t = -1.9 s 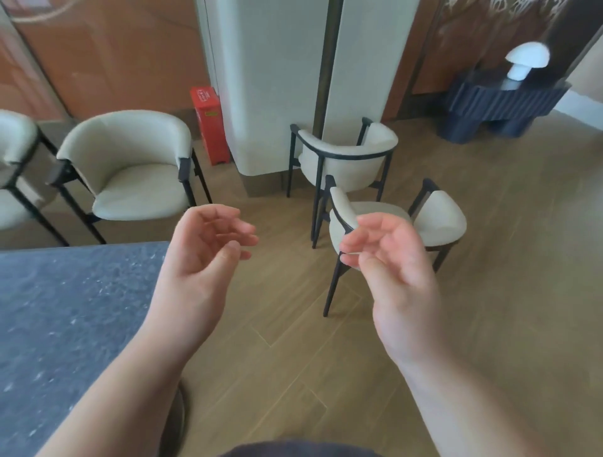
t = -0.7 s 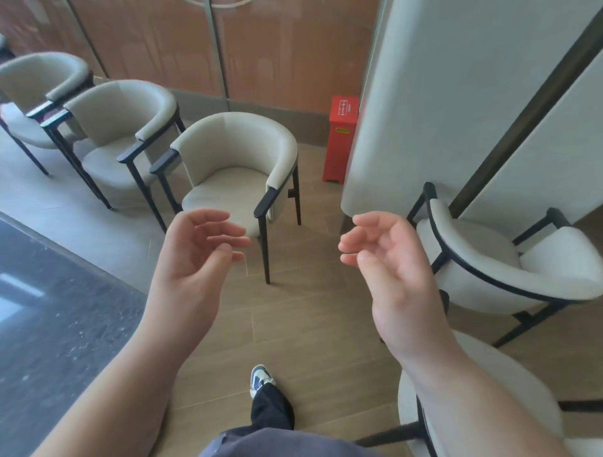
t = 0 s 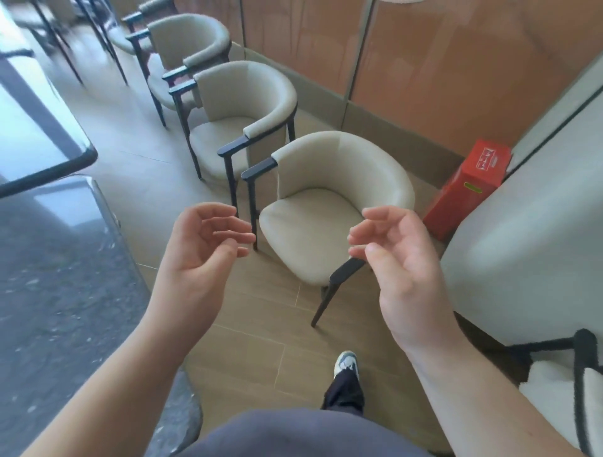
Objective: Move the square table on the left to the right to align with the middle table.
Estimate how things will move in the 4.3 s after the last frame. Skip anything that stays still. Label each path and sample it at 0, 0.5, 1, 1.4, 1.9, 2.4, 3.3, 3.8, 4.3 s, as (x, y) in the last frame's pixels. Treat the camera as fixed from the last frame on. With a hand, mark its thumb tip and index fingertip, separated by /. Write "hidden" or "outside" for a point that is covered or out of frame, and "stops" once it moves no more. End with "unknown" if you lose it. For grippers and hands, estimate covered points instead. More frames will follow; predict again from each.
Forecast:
dark gray speckled square table: (47, 306) (47, 306) (47, 306) (47, 306) (47, 306) (47, 306) outside outside outside
left hand: (228, 239)/(234, 216) (244, 163)/(238, 144) (83, 173)/(69, 157) outside outside (53, 175)/(35, 169) (81, 220)/(93, 221) (81, 224)/(90, 224) (79, 222)/(87, 220)
right hand: (370, 248)/(363, 218) (329, 135)/(316, 119) (171, 117)/(151, 106) (82, 99)/(59, 89) (33, 98)/(10, 96) (60, 130)/(42, 133) (69, 188)/(82, 196) (72, 191)/(94, 203) (67, 189)/(78, 191)

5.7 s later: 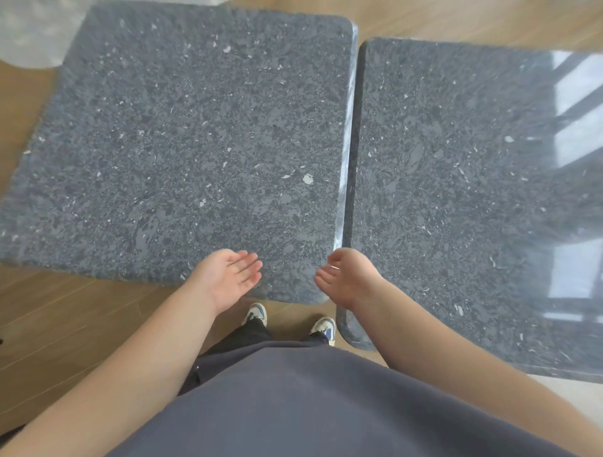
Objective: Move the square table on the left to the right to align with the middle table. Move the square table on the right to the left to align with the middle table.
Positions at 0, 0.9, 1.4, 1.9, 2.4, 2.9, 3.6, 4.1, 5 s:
left hand: (241, 261)/(250, 256) (103, 96)/(104, 60) outside outside outside outside outside outside outside
right hand: (326, 263)/(325, 265) (329, 131)/(309, 83) outside outside outside outside outside outside outside

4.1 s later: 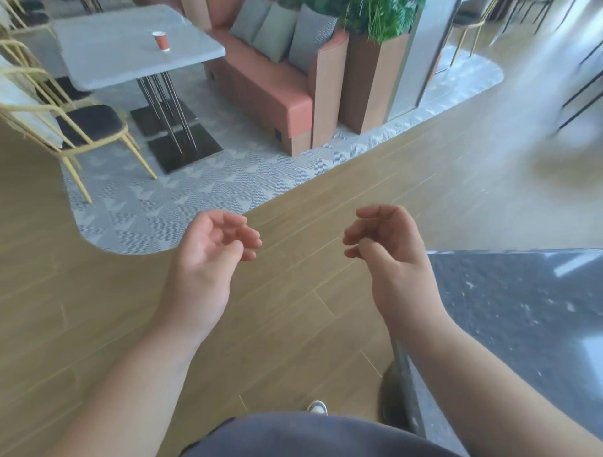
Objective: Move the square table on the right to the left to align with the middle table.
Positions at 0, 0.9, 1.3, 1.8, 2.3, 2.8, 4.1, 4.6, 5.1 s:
dark gray speckled square table: (537, 335) (537, 335) (537, 335) (537, 335) (537, 335) (537, 335) (537, 335) (585, 403) (573, 396)
left hand: (238, 246)/(245, 227) (294, 58)/(302, 49) (383, 53)/(393, 45) (469, 51)/(479, 48) (545, 54)/(557, 52) outside outside outside outside
right hand: (369, 247)/(357, 217) (348, 77)/(347, 55) (428, 73)/(432, 53) (510, 70)/(518, 55) (572, 72)/(583, 62) outside outside (602, 267)/(595, 270) (592, 267)/(570, 267)

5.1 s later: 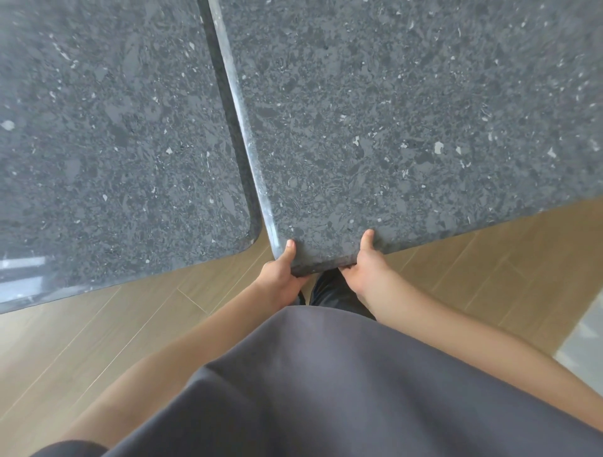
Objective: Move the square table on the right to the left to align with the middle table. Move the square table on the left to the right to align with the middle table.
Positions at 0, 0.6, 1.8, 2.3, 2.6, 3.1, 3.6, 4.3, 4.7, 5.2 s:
dark gray speckled square table: (419, 75) (425, 84) (354, 37) stops
left hand: (295, 242)/(303, 249) (295, 242)/(299, 251) outside outside outside outside outside outside outside outside
right hand: (364, 232)/(356, 245) (358, 240)/(352, 246) outside outside outside outside outside outside outside outside

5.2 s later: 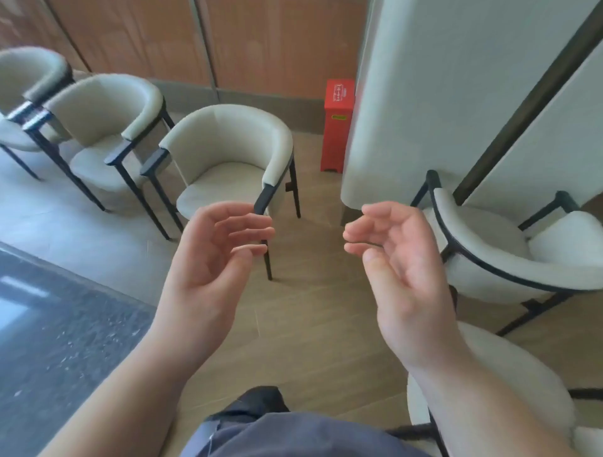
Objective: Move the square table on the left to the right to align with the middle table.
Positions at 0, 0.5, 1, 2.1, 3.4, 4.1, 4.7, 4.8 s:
dark gray speckled square table: (42, 344) (42, 344) (42, 344) (42, 344) (42, 344) (42, 344) outside outside
left hand: (244, 250)/(249, 215) (173, 142)/(171, 116) (146, 99)/(137, 76) outside outside (23, 245)/(21, 242) (6, 271)/(5, 278) (9, 271)/(9, 279)
right hand: (370, 253)/(363, 217) (239, 120)/(225, 98) (194, 83)/(181, 66) outside outside outside outside outside

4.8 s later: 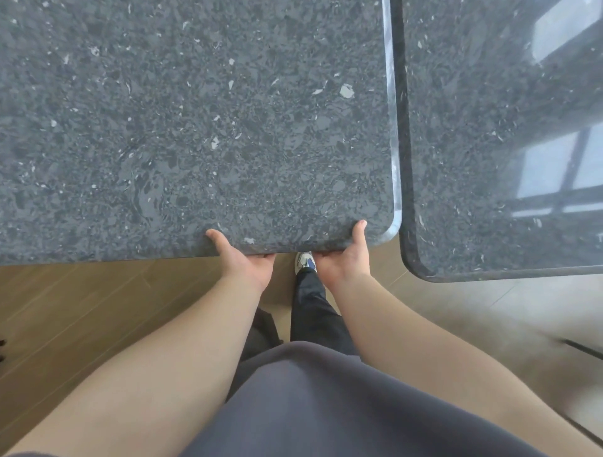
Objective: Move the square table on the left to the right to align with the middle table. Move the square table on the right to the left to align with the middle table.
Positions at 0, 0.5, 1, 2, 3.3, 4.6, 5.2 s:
dark gray speckled square table: (193, 75) (176, 55) (171, 46) (175, 49) (171, 92) (178, 94) (178, 94)
left hand: (210, 226)/(245, 218) (213, 224)/(250, 220) (216, 223)/(251, 220) (219, 241)/(252, 236) (227, 277)/(259, 282) outside outside
right hand: (355, 214)/(330, 221) (356, 213)/(330, 221) (357, 215)/(331, 224) (357, 233)/(330, 239) (359, 272)/(335, 276) (40, 260)/(15, 234) outside

